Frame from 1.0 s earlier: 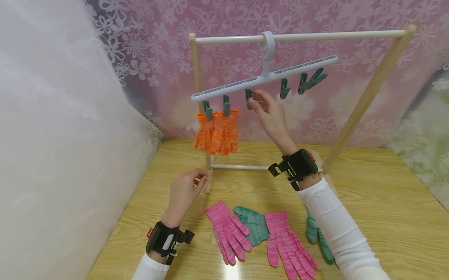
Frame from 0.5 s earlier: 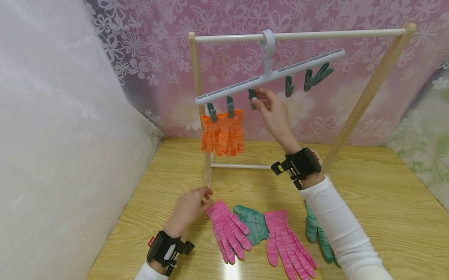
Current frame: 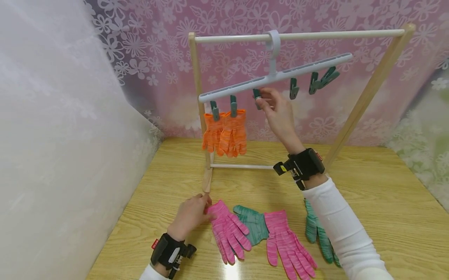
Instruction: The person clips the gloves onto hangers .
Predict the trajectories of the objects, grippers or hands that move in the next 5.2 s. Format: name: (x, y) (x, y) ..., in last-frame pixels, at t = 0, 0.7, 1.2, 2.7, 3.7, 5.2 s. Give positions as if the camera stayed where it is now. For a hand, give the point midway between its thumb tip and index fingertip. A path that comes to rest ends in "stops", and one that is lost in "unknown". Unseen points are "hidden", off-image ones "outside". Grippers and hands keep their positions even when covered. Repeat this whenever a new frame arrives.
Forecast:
pink knit glove: (228, 229) (228, 228) (231, 219) (235, 192) (253, 158) (262, 137)
left hand: (216, 210) (216, 215) (226, 198) (243, 173) (256, 140) (257, 114)

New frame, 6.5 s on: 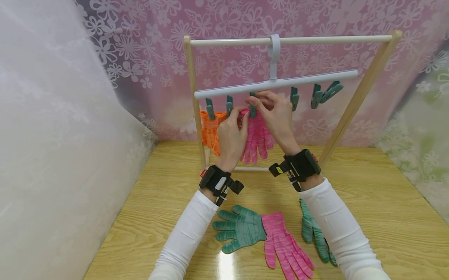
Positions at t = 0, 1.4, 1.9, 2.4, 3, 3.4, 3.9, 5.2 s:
pink knit glove: (256, 135) (258, 132) (258, 123) stops
pink knit glove: (284, 245) (284, 245) (284, 245) (284, 245) (284, 245) (284, 245) (284, 245) (289, 216)
left hand: (252, 111) (249, 123) (241, 132) (251, 123) (293, 99) (297, 93) (300, 91) (300, 94)
right hand: (254, 99) (263, 122) (268, 135) (273, 146) (278, 162) (284, 179) (279, 207) (286, 195)

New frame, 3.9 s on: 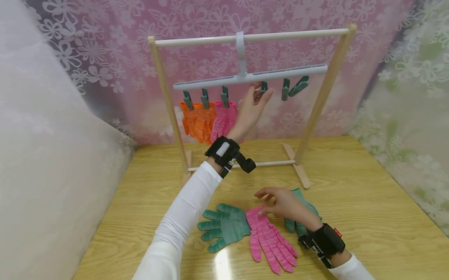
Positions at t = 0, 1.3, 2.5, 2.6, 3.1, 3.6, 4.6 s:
pink knit glove: (268, 238) (271, 211) (267, 184) (266, 178) (262, 149) (265, 136) (266, 131)
right hand: (260, 204) (267, 191) (268, 161) (268, 156) (269, 130) (273, 114) (273, 106)

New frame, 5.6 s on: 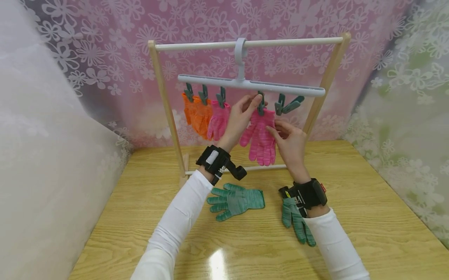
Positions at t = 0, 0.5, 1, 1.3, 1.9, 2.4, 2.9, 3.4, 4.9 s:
green knit glove: (236, 201) (236, 201) (236, 201) (236, 201) (236, 201) (236, 201) (236, 201) (239, 203) (260, 186)
left hand: (263, 97) (258, 105) (254, 105) (249, 102) (281, 103) (284, 105) stops
right hand: (271, 125) (270, 135) (269, 140) (271, 146) (269, 158) (261, 177) (261, 194) (261, 196) (264, 162)

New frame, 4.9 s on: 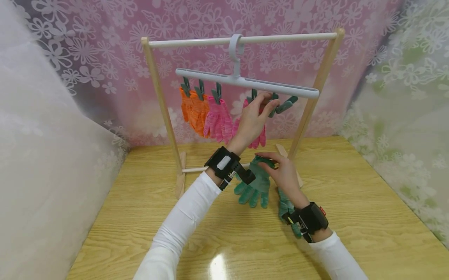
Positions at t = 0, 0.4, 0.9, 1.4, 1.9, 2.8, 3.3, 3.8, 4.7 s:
green knit glove: (256, 182) (261, 171) (264, 161) (269, 148) (273, 143) (270, 139) (271, 138) (268, 136) (274, 139)
right hand: (261, 159) (265, 151) (272, 140) (277, 124) (280, 119) (282, 117) (285, 114) (287, 110) (301, 118)

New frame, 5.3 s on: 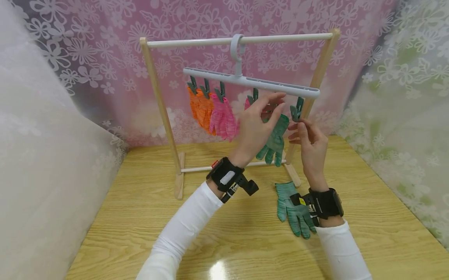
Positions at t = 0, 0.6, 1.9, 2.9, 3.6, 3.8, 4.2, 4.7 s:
green knit glove: (293, 209) (293, 209) (292, 209) (286, 209) (273, 196) (273, 191) (275, 185) (281, 162)
left hand: (286, 102) (299, 113) (298, 108) stops
right hand: (299, 122) (299, 134) (292, 193) (281, 195) (270, 176) (273, 172) (275, 169) (291, 145)

